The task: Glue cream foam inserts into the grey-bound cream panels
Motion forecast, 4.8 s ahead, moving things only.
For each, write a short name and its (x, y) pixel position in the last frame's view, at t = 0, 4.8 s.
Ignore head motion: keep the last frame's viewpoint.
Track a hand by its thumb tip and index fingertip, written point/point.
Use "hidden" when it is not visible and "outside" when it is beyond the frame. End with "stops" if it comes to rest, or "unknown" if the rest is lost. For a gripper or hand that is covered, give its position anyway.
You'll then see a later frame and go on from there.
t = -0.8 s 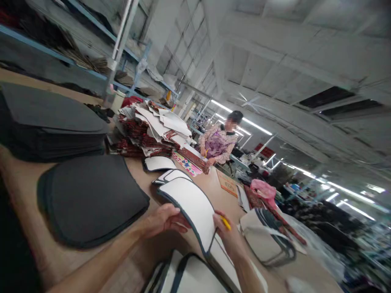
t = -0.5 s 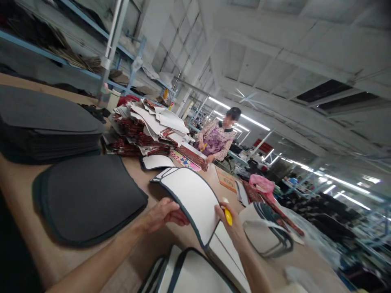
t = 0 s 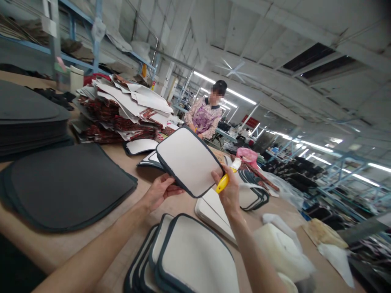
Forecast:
yellow-handled glue brush: (225, 180) outside
grey-bound cream panel: (189, 161) (163, 161)
right hand: (214, 172)/(219, 165) outside/(359, 291)

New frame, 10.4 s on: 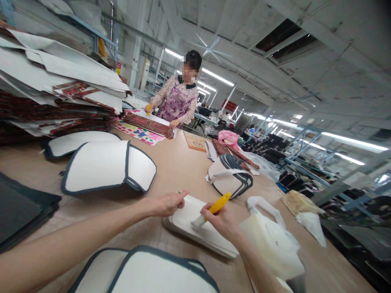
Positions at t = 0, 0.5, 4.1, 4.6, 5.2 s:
yellow-handled glue brush: (213, 209) (235, 200) outside (141, 258) outside
left hand: (173, 210)/(191, 198) (170, 211)/(183, 218) outside outside outside
right hand: (203, 211)/(202, 216) (228, 200)/(227, 205) (166, 278)/(171, 262) (118, 265)/(123, 272) outside

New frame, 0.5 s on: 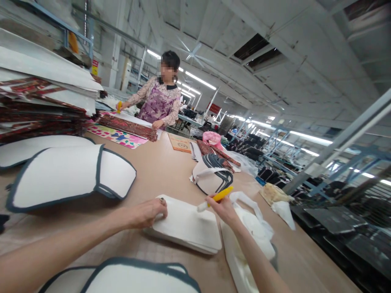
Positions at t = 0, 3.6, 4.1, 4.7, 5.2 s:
yellow-handled glue brush: (216, 198) outside (108, 273) outside outside
right hand: (209, 199)/(208, 203) (132, 289)/(143, 271) (78, 287)/outside outside unknown

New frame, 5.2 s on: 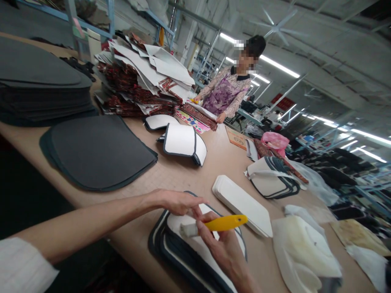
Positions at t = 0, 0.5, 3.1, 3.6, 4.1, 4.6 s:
yellow-handled glue brush: (215, 225) outside (286, 283) (282, 289) outside outside
cream foam insert: (243, 203) (243, 203) (223, 237) (217, 235) (220, 245) (213, 231)
left hand: (190, 215)/(210, 210) (188, 212)/(212, 220) (191, 210)/(199, 204) (186, 219)/(194, 211) (183, 217)/(194, 211) (190, 215)/(194, 207)
right hand: (199, 222)/(200, 230) (303, 280)/(300, 283) (266, 263)/(278, 250) unknown

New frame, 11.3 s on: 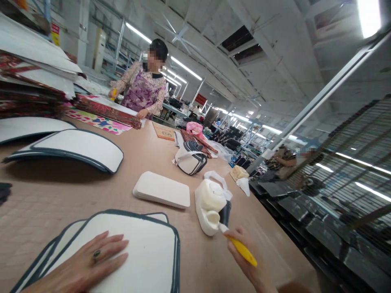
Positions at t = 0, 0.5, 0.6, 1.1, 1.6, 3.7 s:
yellow-handled glue brush: (239, 246) (213, 190) (209, 180) (170, 168) (171, 171) (199, 224)

